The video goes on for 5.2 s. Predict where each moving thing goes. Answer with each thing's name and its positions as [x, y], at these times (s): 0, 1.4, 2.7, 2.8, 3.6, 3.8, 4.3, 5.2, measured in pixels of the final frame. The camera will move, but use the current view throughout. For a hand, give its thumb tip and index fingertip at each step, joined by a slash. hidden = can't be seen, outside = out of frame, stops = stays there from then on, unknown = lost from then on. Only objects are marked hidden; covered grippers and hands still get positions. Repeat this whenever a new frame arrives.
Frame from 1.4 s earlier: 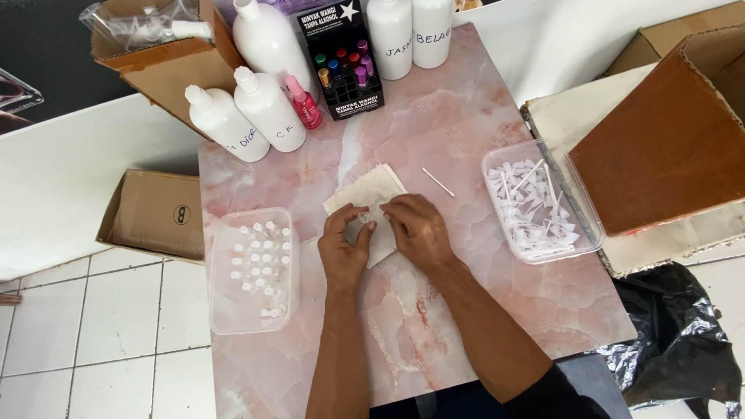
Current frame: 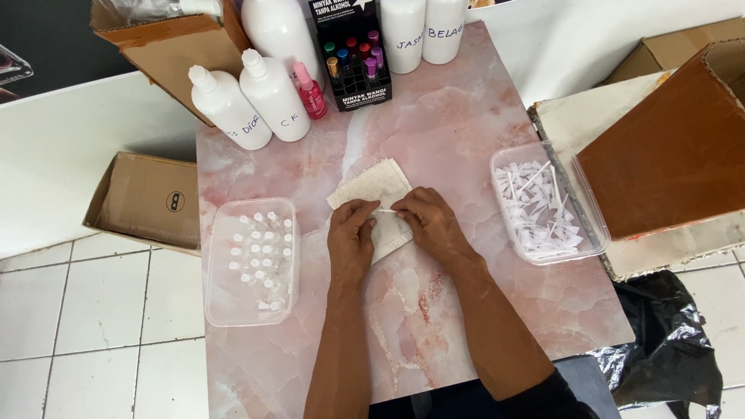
white cotton swab: [388, 211] [367, 206] [373, 215] [371, 216] [375, 217] [375, 215] [368, 214] [363, 217]
small clear glass vial: [371, 214] [350, 210] [360, 215] [359, 217] [366, 212] [366, 210] [358, 213] [352, 214]
left hand: [369, 221]/[378, 203] [360, 213]/[349, 198] [375, 218]/[361, 200] [375, 219]/[358, 204] [380, 221]/[358, 200] [377, 219]/[356, 198] [372, 215]/[358, 200] [351, 219]/[346, 203]
right hand: [398, 211]/[394, 211] [384, 212]/[380, 207] [389, 209]/[382, 214] [387, 211]/[380, 216] [376, 223]/[374, 224] [380, 218]/[374, 223] [387, 213]/[378, 215] [377, 223]/[371, 220]

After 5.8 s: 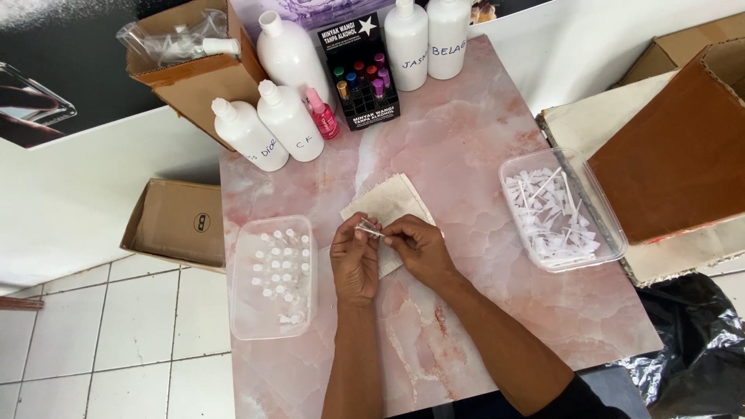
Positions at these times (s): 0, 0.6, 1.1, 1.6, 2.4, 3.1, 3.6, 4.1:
right hand: [384, 237]/[379, 236] [387, 236]/[381, 237] [387, 231]/[382, 233] [392, 223]/[385, 227] [388, 234]/[382, 232] [394, 221]/[385, 223] [392, 231]/[380, 234] [392, 233]/[384, 236]

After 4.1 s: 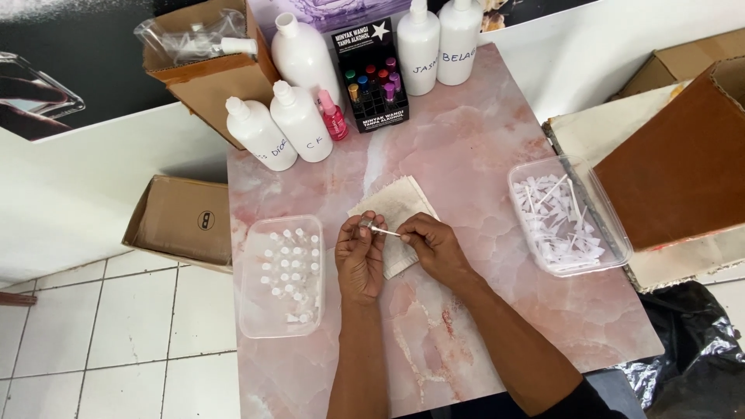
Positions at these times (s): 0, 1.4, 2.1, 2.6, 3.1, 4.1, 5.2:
white cotton swab: [388, 233] [400, 218] [391, 215] [397, 219] [397, 217] [395, 223] [399, 223]
left hand: [367, 228]/[359, 218] [391, 229]/[383, 218] [380, 224]/[373, 214] [390, 230]/[382, 214] [379, 228]/[374, 214] [376, 229]/[376, 214] [381, 232]/[379, 218]
right hand: [403, 234]/[395, 237] [415, 211]/[416, 203] [408, 215]/[405, 213] [410, 215]/[409, 216] [412, 216]/[408, 217] [410, 225]/[407, 223] [414, 223]/[409, 224]

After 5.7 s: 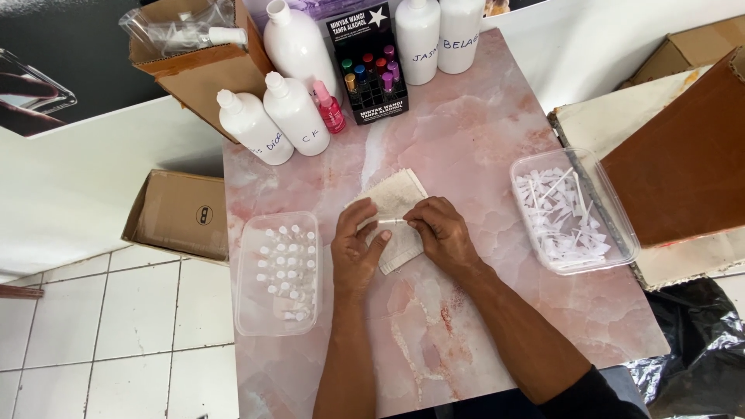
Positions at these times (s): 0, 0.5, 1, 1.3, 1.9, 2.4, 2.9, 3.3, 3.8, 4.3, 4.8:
left hand: [389, 229]/[375, 206] [379, 228]/[380, 215] [388, 227]/[376, 203] [387, 232]/[385, 218] [381, 224]/[391, 228] [384, 229]/[383, 217] [376, 223]/[386, 232] [385, 231]/[383, 216] [378, 223]/[385, 228] [383, 232]/[382, 217] [378, 226]/[382, 229]
right hand: [410, 216]/[404, 219] [410, 219]/[405, 221] [408, 222]/[402, 225] [409, 222]/[404, 225] [408, 223]/[403, 224] [409, 224]/[403, 225] [405, 227]/[402, 227] [407, 224]/[402, 226] [404, 230]/[401, 229] stops

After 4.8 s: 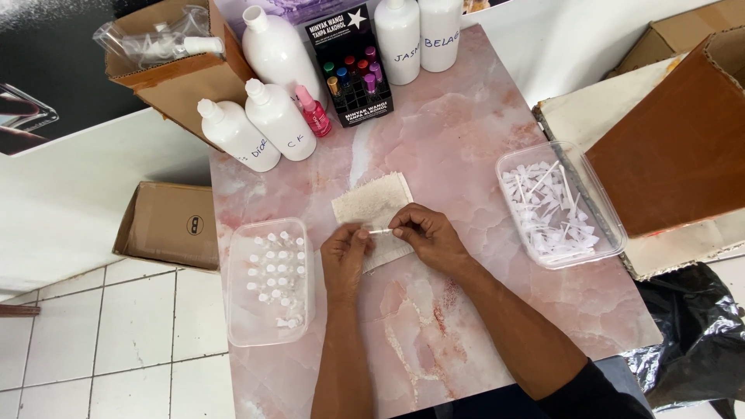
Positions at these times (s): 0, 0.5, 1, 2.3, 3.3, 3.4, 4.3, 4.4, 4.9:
left hand: [366, 227]/[371, 229] [365, 230]/[363, 217] [354, 220]/[368, 222] [378, 234]/[373, 216] [376, 233]/[371, 217] [369, 232]/[365, 218] [369, 233]/[366, 216] [363, 231]/[362, 219] [378, 234]/[367, 210]

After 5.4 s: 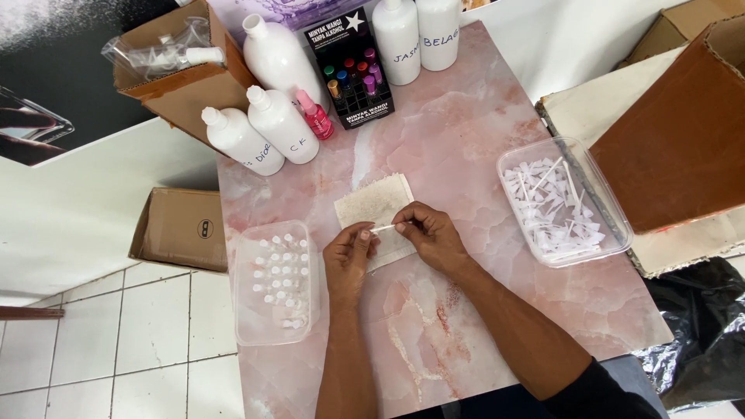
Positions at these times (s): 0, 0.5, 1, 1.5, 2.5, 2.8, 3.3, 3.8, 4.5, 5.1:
small clear glass vial: [369, 233] [368, 229] [372, 231] [367, 228] [361, 227] [367, 231] [365, 228] [362, 221] [381, 232] [387, 231]
left hand: [367, 231]/[373, 224] [376, 233]/[368, 222] [368, 228]/[369, 232] [369, 231]/[370, 218] [359, 233]/[361, 219] [361, 225]/[374, 229] [370, 229]/[369, 217] [346, 227]/[349, 208] [393, 234]/[382, 216] [396, 235]/[388, 224]
right hand: [397, 225]/[393, 226] [395, 224]/[390, 224] [392, 227]/[387, 228] [395, 222]/[388, 225] [398, 221]/[393, 223] [392, 226]/[388, 226] [395, 222]/[390, 223] [396, 222]/[391, 223] [399, 215]/[400, 207] [394, 216]/[393, 211]

